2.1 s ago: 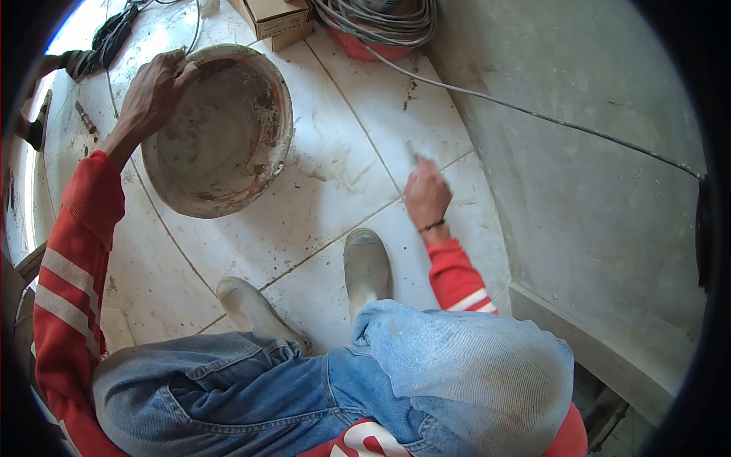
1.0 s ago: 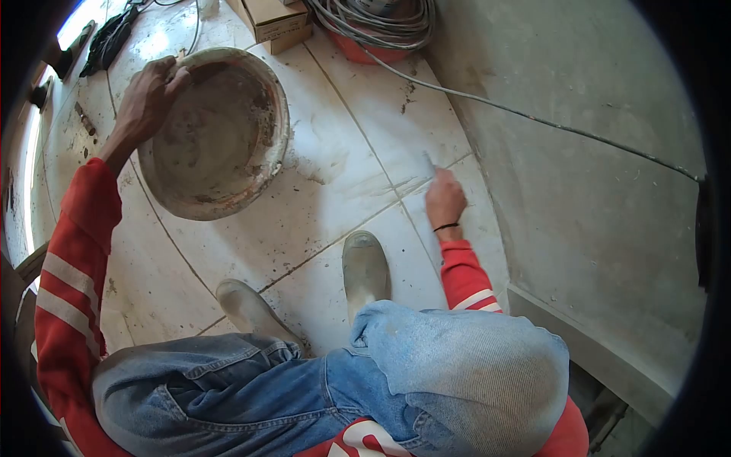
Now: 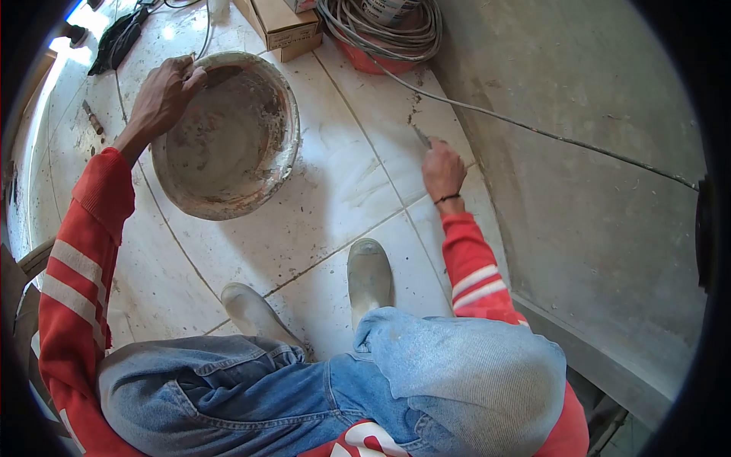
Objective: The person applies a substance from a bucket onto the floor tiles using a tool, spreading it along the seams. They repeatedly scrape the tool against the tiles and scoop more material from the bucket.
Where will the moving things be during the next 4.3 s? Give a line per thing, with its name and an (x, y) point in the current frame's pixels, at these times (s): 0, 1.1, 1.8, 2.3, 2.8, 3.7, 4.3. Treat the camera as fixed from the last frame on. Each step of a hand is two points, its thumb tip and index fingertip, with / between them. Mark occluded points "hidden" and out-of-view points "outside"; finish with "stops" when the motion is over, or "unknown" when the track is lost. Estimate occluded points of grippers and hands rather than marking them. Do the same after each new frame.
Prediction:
small flat rectangular scraper: (423, 137) (447, 187) (439, 238) (410, 214) (440, 215) (464, 199) (449, 229)
left hand: (201, 68)/(190, 64) (185, 72)/(173, 82) (191, 68)/(178, 66) (193, 69)/(182, 62) (196, 73)/(181, 63) (189, 72)/(176, 61) (176, 78)/(163, 68)
right hand: (433, 147)/(430, 144) (463, 195)/(452, 182) (458, 240)/(442, 230) (436, 211)/(416, 206) (456, 223)/(442, 207) (472, 212)/(472, 201) (459, 240)/(457, 228)

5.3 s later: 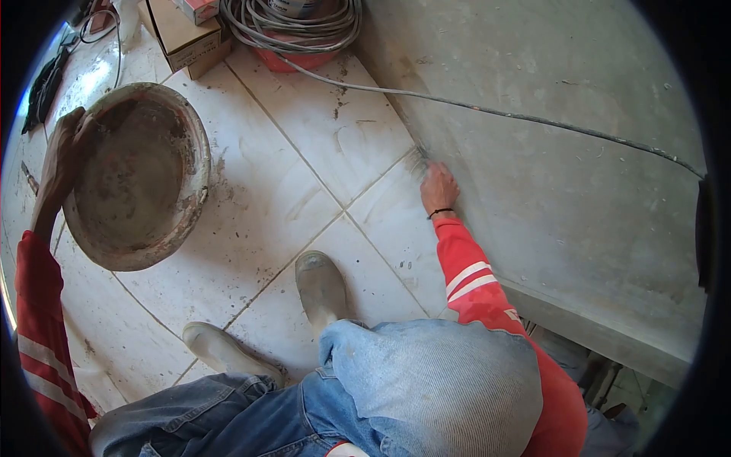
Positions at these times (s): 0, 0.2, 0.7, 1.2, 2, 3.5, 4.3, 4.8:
mortar-stained round bucket: (137, 176) (137, 176) (138, 176) (139, 179) (138, 178) (136, 184) (129, 190) (127, 189)
small flat rectangular scraper: (424, 158) (407, 189) (377, 204) (411, 200) (383, 186) (326, 227) (247, 125) (299, 167)
left hand: (86, 119)/(77, 111) (87, 119)/(76, 111) (90, 111)/(81, 108) (95, 121)/(83, 110) (88, 126)/(77, 117) (90, 130)/(81, 128) (88, 131)/(84, 142) (86, 128)/(80, 144)
right hand: (431, 174)/(429, 163) (420, 197)/(415, 185) (399, 203)/(388, 194) (436, 195)/(414, 190) (410, 185)/(388, 178) (356, 215)/(332, 210) (277, 119)/(256, 115) (324, 171)/(306, 163)

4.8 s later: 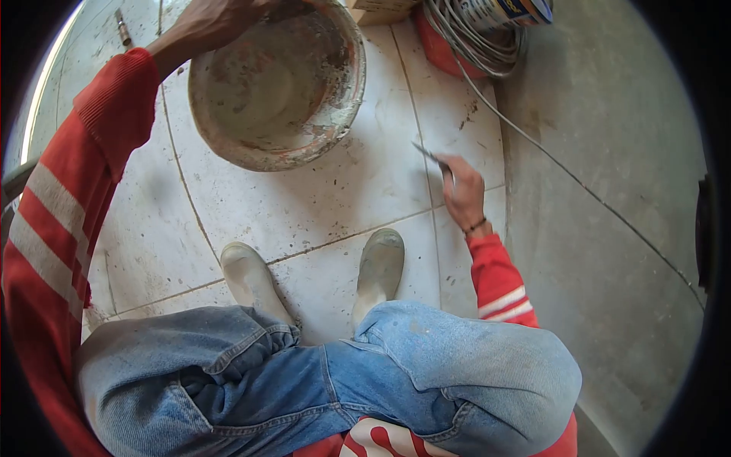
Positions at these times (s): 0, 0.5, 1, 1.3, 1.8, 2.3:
mortar-stained round bucket: (276, 80) (286, 82) (250, 82) (353, 117) (537, 215) (564, 250)
small flat rectangular scraper: (429, 155) (402, 217) (502, 237) (488, 237) (487, 243) (505, 268)
left hand: outside/(246, 7) outside (232, 5)/(219, 8) (382, 33)/(348, 24) (574, 180)/(564, 162) (582, 230)/(579, 224)
right hand: (449, 170)/(438, 155) (429, 222)/(416, 211) (504, 249)/(504, 240) (487, 252)/(489, 243) (485, 256)/(488, 249) (503, 276)/(503, 269)

